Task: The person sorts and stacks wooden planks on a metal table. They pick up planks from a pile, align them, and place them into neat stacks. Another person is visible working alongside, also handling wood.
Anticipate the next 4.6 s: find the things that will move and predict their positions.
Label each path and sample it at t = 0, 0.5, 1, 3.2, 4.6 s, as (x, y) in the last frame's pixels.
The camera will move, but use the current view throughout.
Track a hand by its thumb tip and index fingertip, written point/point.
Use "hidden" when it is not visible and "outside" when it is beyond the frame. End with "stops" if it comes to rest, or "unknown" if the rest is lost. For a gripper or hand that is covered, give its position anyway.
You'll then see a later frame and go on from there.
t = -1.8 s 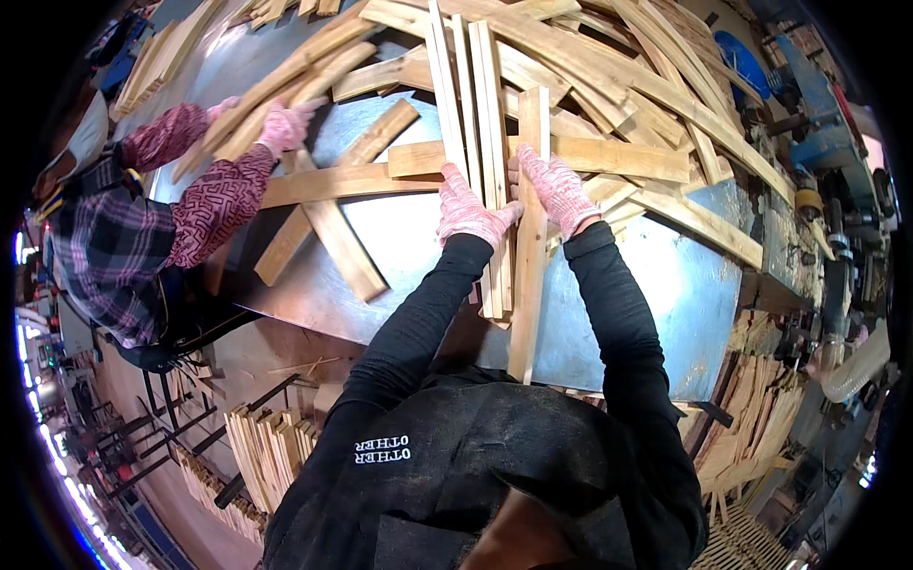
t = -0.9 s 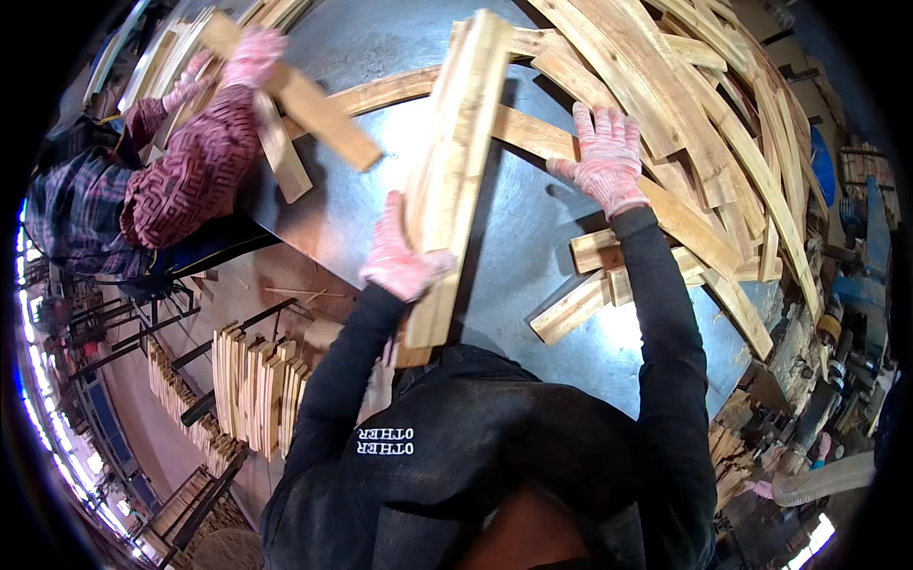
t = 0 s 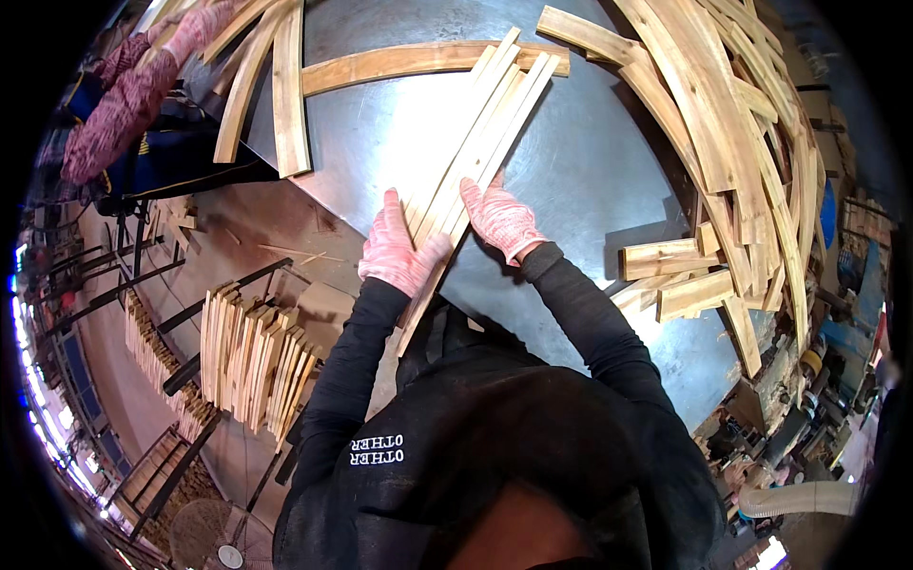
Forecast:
bundle of wooden planks: (459, 171) (390, 178) (383, 129) (438, 119) (423, 140)
tan wooden plank: (478, 185) (393, 190) (406, 145) hidden hidden
brown wooden plank: (425, 58) (432, 71) (539, 170) hidden hidden
pale wooden plank: hidden hidden hidden (588, 129) (460, 148)
left hand: (448, 246)/(387, 195) (357, 305)/(362, 237) (396, 221)/(337, 178) (558, 193)/(550, 167) (429, 215)/(414, 186)
right hand: (471, 182)/(494, 182) (510, 83)/(516, 37) (597, 239)/(560, 253) (615, 174)/(629, 148) (593, 208)/(605, 190)

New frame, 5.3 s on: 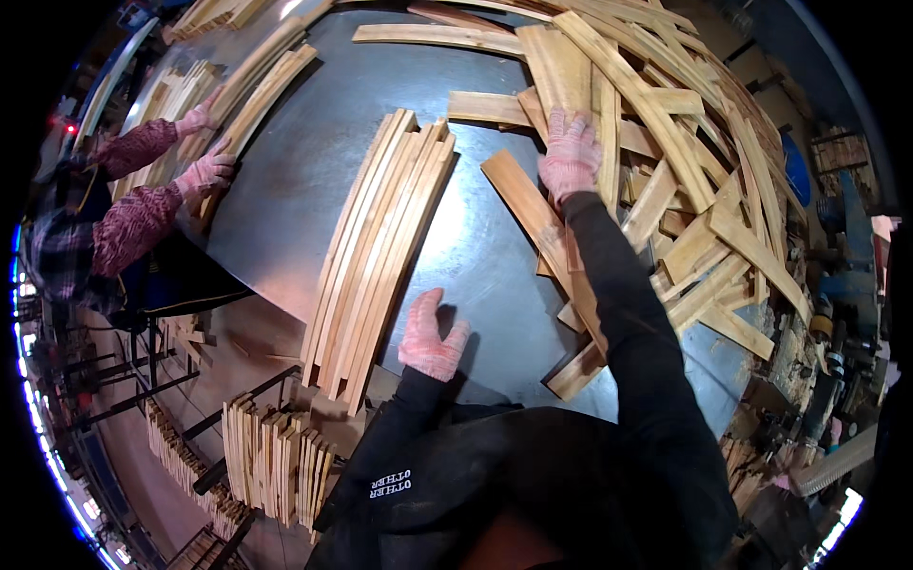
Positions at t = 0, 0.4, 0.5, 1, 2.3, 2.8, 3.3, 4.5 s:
bunch of yellowish wooden planks: (559, 93) (484, 260) (482, 261) (505, 262) (445, 238) (495, 242) (395, 246) (441, 290)
light wooden plank: (639, 100) (639, 100) (641, 113) (564, 232) hidden hidden hidden hidden
pale wooden plank: hidden hidden hidden hidden (652, 173) (715, 193) hidden hidden
light wooden plank: hidden hidden hidden (595, 157) (595, 157) (599, 137) (572, 153) hidden
left hand: (460, 325)/(434, 292) (494, 271)/(506, 267) (495, 281)/(497, 270) (506, 269)/(503, 261) (459, 273)/(450, 244) (501, 257)/(485, 233) (414, 299)/(405, 250) (453, 328)/(406, 292)
right hand: (542, 133)/(561, 103) (563, 181)/(603, 148) (609, 168)/(654, 142) (545, 317)/(574, 268) (630, 175)/(650, 144) (581, 191)/(613, 183) (595, 11)/(614, 7) (465, 277)/(477, 260)

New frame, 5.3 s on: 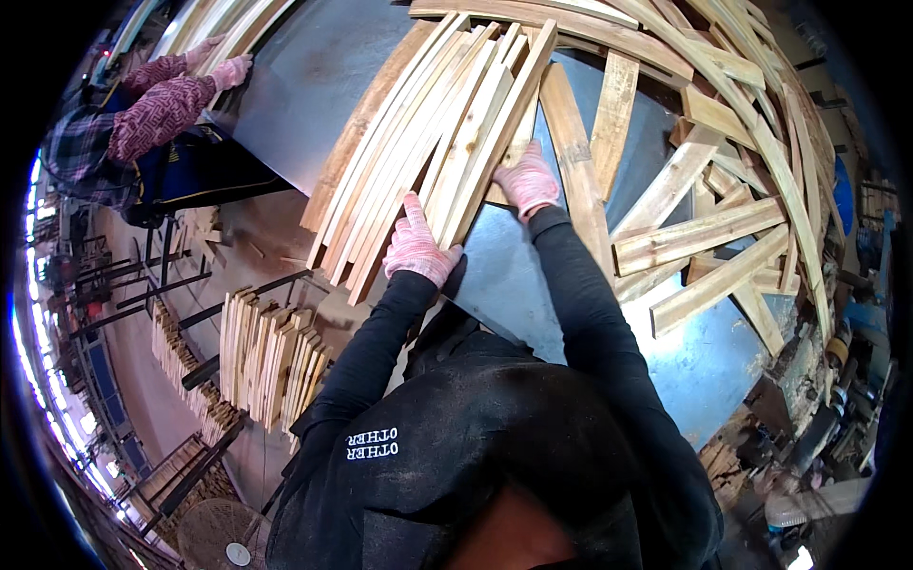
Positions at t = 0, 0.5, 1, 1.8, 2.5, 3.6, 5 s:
bunch of yellowish wooden planks: (474, 157) (470, 162) (466, 165) (460, 193) (476, 229) (351, 161) (351, 161)
light wooden plank: (522, 121) (495, 161) (488, 159) hidden hidden hidden hidden
reddish wooden plank: (576, 171) (576, 171) (602, 213) (494, 207) (507, 245) (359, 170) hidden
left hand: (454, 251)/(398, 198) (471, 244)/(409, 189) (451, 249)/(412, 193) (468, 274)/(427, 215) (402, 224)/(391, 212) (253, 199)/(228, 197) (393, 259)/(380, 239)
right hand: (496, 171)/(530, 151) (451, 289)/(462, 269) (602, 210)/(587, 190) (504, 221)/(499, 226) (491, 214)/(537, 194) (396, 91)/(416, 77) (566, 30)/(587, 36)

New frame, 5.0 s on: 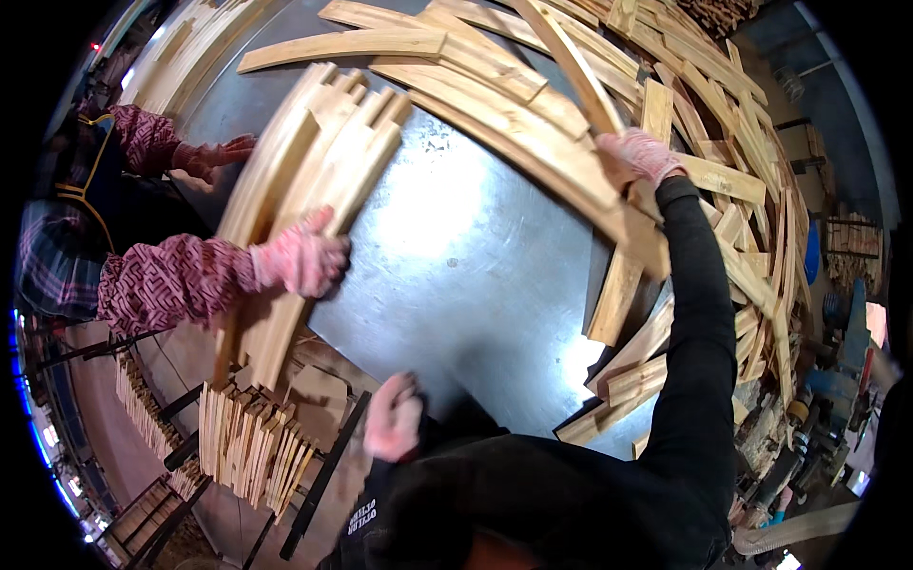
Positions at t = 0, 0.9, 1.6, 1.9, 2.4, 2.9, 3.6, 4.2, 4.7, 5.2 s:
bundle of pale wooden planks: (571, 64) (447, 181) (387, 244) (393, 250) (402, 270) (405, 286) (389, 308) (344, 285) (378, 265) (354, 241)
pale wooden plank: hidden (472, 123) (472, 123) (438, 163) (406, 273) hidden hidden hidden hidden hidden
yellowish wooden plank: hidden (470, 129) (470, 129) (470, 129) (462, 98) (413, 276) (400, 307) hidden hidden hidden
light wooden plank: hidden (514, 174) (514, 174) (514, 174) (514, 174) (514, 174) (481, 203) hidden hidden hidden
reddish wooden plank: hidden (432, 235) (432, 235) (432, 235) (432, 235) (432, 235) (432, 235) (442, 237) (397, 263) (378, 232)
left hand: (406, 402)/(389, 378) (458, 271)/(460, 253) (405, 287)/(421, 279) (430, 301)/(427, 294) (443, 330)/(433, 314) (438, 347)/(430, 328) (428, 381)/(404, 361) (378, 365)/(331, 342) (412, 347)/(342, 314) (353, 312)/(331, 299)
right hand: (598, 145)/(613, 148) (481, 268)/(491, 241) (442, 340)/(461, 285) (466, 244)/(494, 205) (479, 166)/(510, 122) (480, 344)/(488, 308) (489, 282)/(513, 242) (456, 342)/(480, 295) (431, 370)/(432, 340) (381, 362)/(389, 307)

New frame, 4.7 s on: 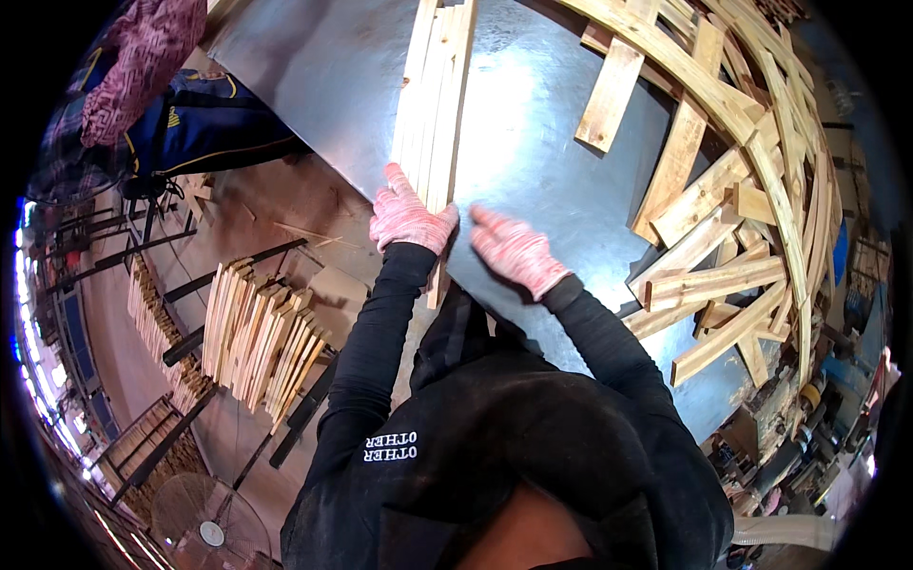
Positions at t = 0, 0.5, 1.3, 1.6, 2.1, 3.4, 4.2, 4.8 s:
bundle of pale wooden planks: (431, 128) (410, 101) (381, 73) (372, 86) stops
reddish wooden plank: (451, 128) (436, 96) (399, 82) hidden hidden hidden hidden hidden
bunch of knotty wooden planks: hidden hidden (545, 26) (564, 73) (507, 91) (516, 146) (528, 155) (547, 183)
tan wooden plank: hidden hidden (578, 16) (571, 74) (585, 126) (525, 156) (536, 161) hidden
yellowish wooden plank: hidden hidden (638, 70) (638, 70) (638, 70) (638, 70) (681, 143) (563, 189)
left hand: (457, 207)/(386, 168) (401, 162)/(376, 155) (343, 181)/(300, 129) (444, 147)/(412, 108) (497, 161)/(487, 153) (483, 264)/(494, 240) (520, 228)/(512, 210) (553, 231)/(520, 208)
right hand: (474, 231)/(478, 205) (422, 214)/(439, 161) (583, 99)/(623, 65) (581, 135)/(583, 121) (590, 172)/(578, 178) (681, 43)/(690, 33) (623, 182)/(679, 170) (640, 174)/(681, 173)

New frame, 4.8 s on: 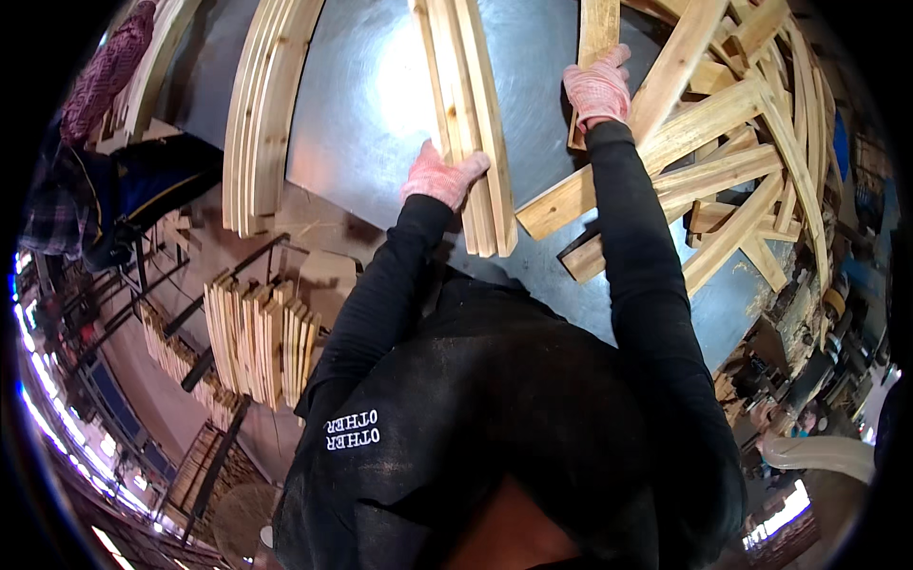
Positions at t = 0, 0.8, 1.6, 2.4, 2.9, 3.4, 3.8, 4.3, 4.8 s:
bunch of knotty wooden planks: (464, 114) (449, 157) (384, 111) (367, 111) (365, 137) (419, 161) (364, 103) (343, 65) (326, 89)
tan wooden plank: (596, 57) (477, 155) hidden hidden hidden hidden hidden hidden hidden
golden wooden plank: hidden hidden (610, 225) (612, 411) (614, 354) hidden hidden hidden hidden
light wooden plank: hidden hidden outside outside outside outside outside outside (405, 138)
left hand: (482, 161)/(447, 148) (448, 148)/(421, 120) (385, 185)/(336, 147) (376, 156)/(335, 138) (397, 175)/(337, 157) (417, 188)/(417, 173) (353, 162)/(338, 160) (343, 180)/(296, 152) (405, 188)/(398, 171)
right hand: (567, 73)/(618, 61) (484, 154)/(475, 126) (611, 259)/(583, 259) (623, 422)/(617, 417) (618, 376)/(620, 376) (643, 213)/(679, 186) (374, 167)/(384, 146) (441, 36)/(447, 17) (426, 155)/(461, 117)

